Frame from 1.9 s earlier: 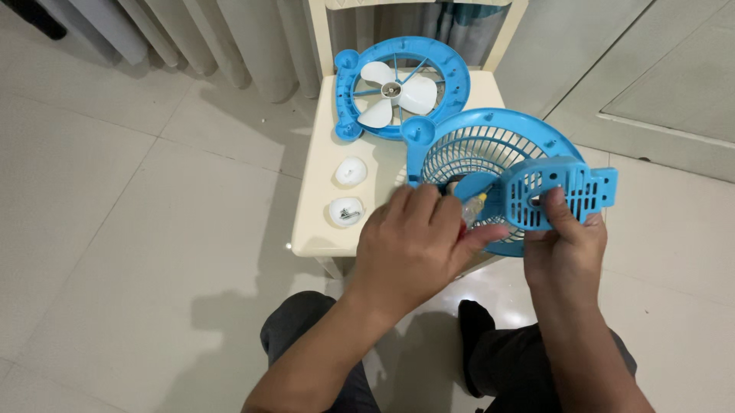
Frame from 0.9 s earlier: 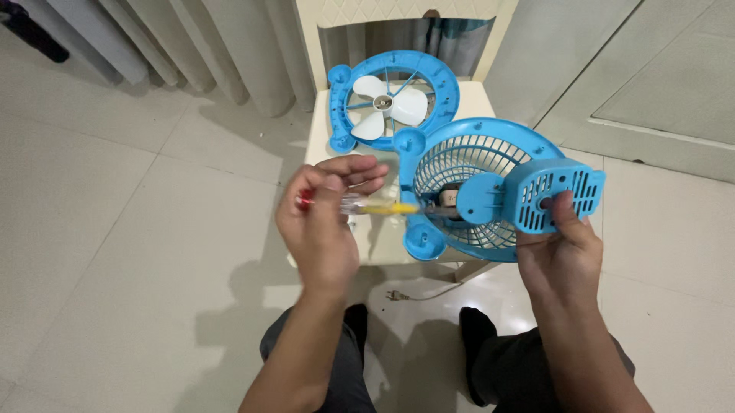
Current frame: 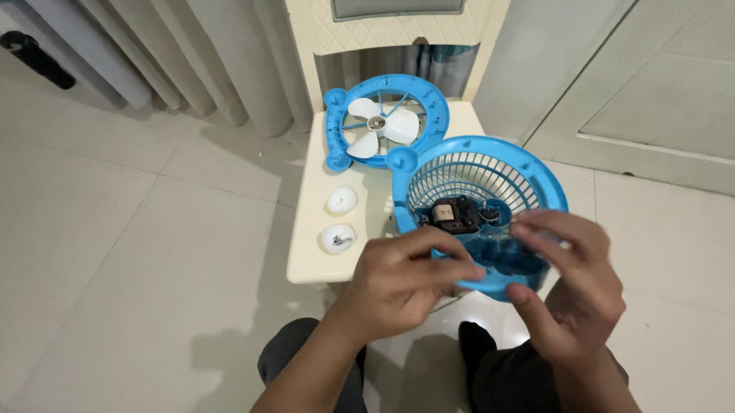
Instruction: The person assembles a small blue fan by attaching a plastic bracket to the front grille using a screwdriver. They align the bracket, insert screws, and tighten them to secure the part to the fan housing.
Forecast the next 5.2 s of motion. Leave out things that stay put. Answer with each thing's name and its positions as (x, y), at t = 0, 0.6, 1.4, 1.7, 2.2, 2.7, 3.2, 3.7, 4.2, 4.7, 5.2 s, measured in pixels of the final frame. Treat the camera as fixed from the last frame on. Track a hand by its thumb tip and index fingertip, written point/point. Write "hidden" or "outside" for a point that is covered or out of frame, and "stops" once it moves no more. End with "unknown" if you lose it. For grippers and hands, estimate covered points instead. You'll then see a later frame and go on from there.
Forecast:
blue slotted plastic motor cover with round tab: (503, 262) (479, 262) (471, 292) (467, 295) (464, 259) (471, 275) (467, 275) (472, 244) (473, 243) (465, 238) (463, 242)
red and yellow screwdriver: hidden hidden (428, 263) (428, 267) (389, 297) (445, 267) (444, 268) (464, 269) (479, 250) (464, 262) (466, 268)
left hand: (459, 286)/(473, 269) (460, 283)/(477, 273) (468, 259)/(463, 241) (469, 262)/(462, 229) (425, 332)/(387, 269) (473, 299)/(443, 260) (474, 291)/(444, 268) (485, 285)/(436, 279) (474, 301)/(463, 264) (483, 282)/(441, 276) (485, 281)/(439, 278)
right hand: (517, 281)/(532, 237) (490, 287)/(496, 263) (495, 263)/(501, 224) (496, 266)/(483, 250) (503, 239)/(491, 229) (500, 244)/(488, 237) (488, 246)/(480, 239) (505, 239)/(504, 229) (506, 236)/(501, 233) (501, 239)/(500, 223) (502, 241)/(500, 231)

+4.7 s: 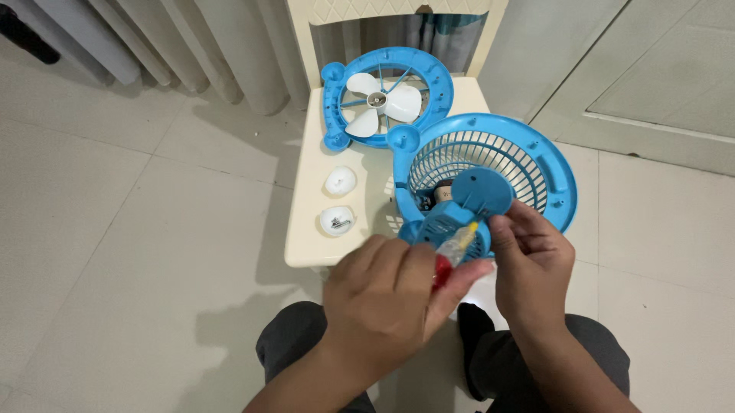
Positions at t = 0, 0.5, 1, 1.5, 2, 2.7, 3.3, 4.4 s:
blue slotted plastic motor cover with round tab: (459, 221) (457, 226) (473, 231) (470, 233) (471, 242) (467, 234) (476, 228) (472, 222)
red and yellow screwdriver: (456, 248) (458, 254) (454, 232) (413, 276) (415, 233) (418, 246) hidden hidden
left hand: (476, 268)/(432, 263) (477, 268)/(429, 265) (460, 274)/(450, 227) (398, 247)/(385, 251) (469, 251)/(452, 208) (460, 236)/(459, 222) (464, 234)/(470, 210) (456, 247)/(481, 217)
right hand: (496, 222)/(496, 206) (498, 224)/(496, 214) (502, 221)/(505, 205) (507, 219)/(507, 204) (508, 232)/(508, 215) (485, 239)/(491, 227) (476, 234)/(488, 223) (489, 232)/(504, 216)

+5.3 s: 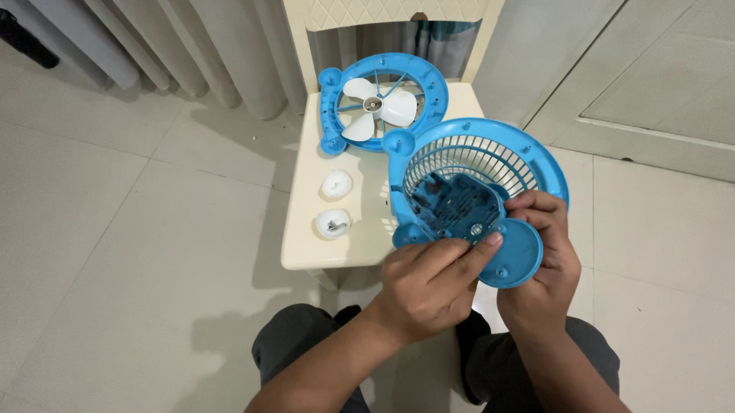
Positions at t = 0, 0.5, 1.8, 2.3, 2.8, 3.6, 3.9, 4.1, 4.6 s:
blue slotted plastic motor cover with round tab: (473, 220) (468, 231) (461, 250) (469, 233) (516, 227) (530, 225) (538, 220) (540, 224) (540, 228)
red and yellow screwdriver: hidden (385, 251) (404, 224) (435, 232) (440, 230) (460, 236) (473, 241) (463, 237) (476, 245)
left hand: (465, 265)/(494, 234) (416, 236)/(404, 197) (423, 227)/(414, 218) (439, 260)/(416, 232) (415, 239)/(416, 232) (451, 260)/(452, 224) (448, 258)/(444, 259) (439, 240)/(452, 249) (446, 260)/(444, 250)
right hand: (492, 234)/(502, 221) (480, 252)/(481, 225) (469, 237)/(460, 227) (461, 244)/(470, 229) (493, 235)/(528, 232) (525, 239)/(539, 227) (519, 233)/(545, 226) (518, 225)/(554, 215) (521, 230)/(569, 198)

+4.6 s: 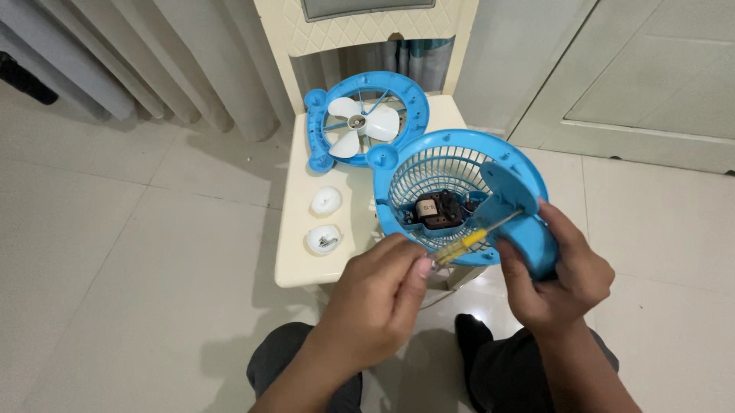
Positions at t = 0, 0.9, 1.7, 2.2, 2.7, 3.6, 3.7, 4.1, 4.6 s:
red and yellow screwdriver: (455, 249) (462, 262) (473, 258) (465, 254) (460, 248) (477, 254) (477, 258) (462, 240) (465, 245)
left hand: (428, 265)/(426, 256) (454, 289)/(450, 263) (467, 295)/(445, 261) (450, 287)/(439, 258) (438, 280)/(416, 244) (449, 299)/(437, 260) (452, 295)/(434, 267) (433, 279)/(424, 246) (439, 283)/(430, 247)
right hand: (502, 232)/(543, 199) (507, 232)/(548, 207) (510, 231)/(546, 203) (503, 234)/(538, 204) (516, 233)/(554, 206) (517, 233)/(556, 206) (516, 233)/(553, 207) (510, 237)/(545, 207) (511, 236)/(555, 215)

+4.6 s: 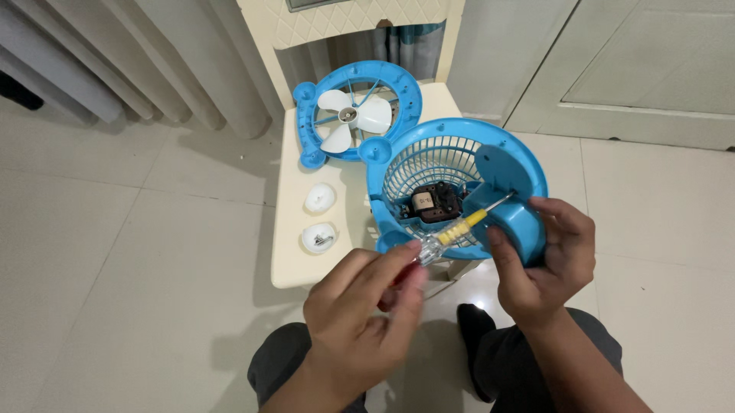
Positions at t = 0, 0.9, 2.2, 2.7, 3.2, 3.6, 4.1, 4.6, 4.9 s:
blue slotted plastic motor cover with round tab: (508, 215) (517, 220) (494, 204) (490, 203) (475, 208) (445, 243) (431, 239) (430, 251) (434, 253)
red and yellow screwdriver: (444, 239) (443, 242) (326, 203) (360, 208) (362, 208) (359, 208) (353, 209) stops
left hand: (421, 280)/(408, 243) (410, 266)/(402, 261) (329, 198)/(320, 218) (360, 231)/(355, 234) (366, 224)/(355, 228) (402, 223)/(407, 199) (413, 219)/(415, 218) (424, 241)/(422, 230) (437, 252)/(432, 241)
right hand: (497, 225)/(539, 202) (499, 224)/(546, 209) (505, 204)/(511, 164) (502, 202)/(525, 144) (486, 213)/(509, 153) (463, 253)/(484, 188) (447, 249)/(462, 221) (444, 266)/(451, 238) (453, 260)/(461, 245)

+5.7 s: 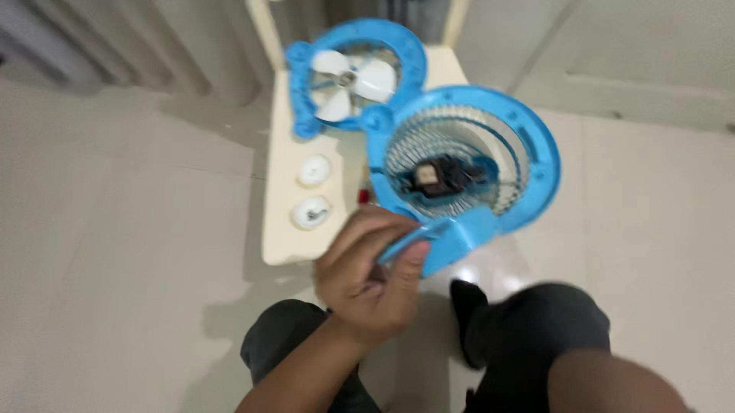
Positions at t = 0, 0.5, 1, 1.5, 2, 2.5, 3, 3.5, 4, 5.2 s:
blue slotted plastic motor cover with round tab: (448, 241) (465, 249) (480, 191) (503, 182) (506, 182) (502, 180) (489, 191) (489, 193) (494, 195) (501, 194)
red and yellow screwdriver: (365, 186) (365, 186) (365, 186) (388, 180) (387, 184) (384, 190) (450, 313) (469, 260) (453, 246) (457, 238)
left hand: (434, 234)/(424, 219) (441, 236)/(432, 220) (380, 180)/(375, 187) (373, 211)/(378, 208) (377, 207)/(376, 203) (373, 199)/(371, 196) (414, 261)/(392, 233) (440, 252)/(425, 227) (430, 238)/(406, 243) (429, 234)/(407, 224)
right hand: (619, 263)/(647, 236) (541, 254)/(564, 195) (496, 212)/(496, 193) (521, 195)/(515, 179) (522, 189)/(516, 175) (520, 187)/(516, 169) (495, 202)/(508, 183) (494, 208)/(504, 189) (491, 209)/(509, 189) (484, 215)/(518, 170)

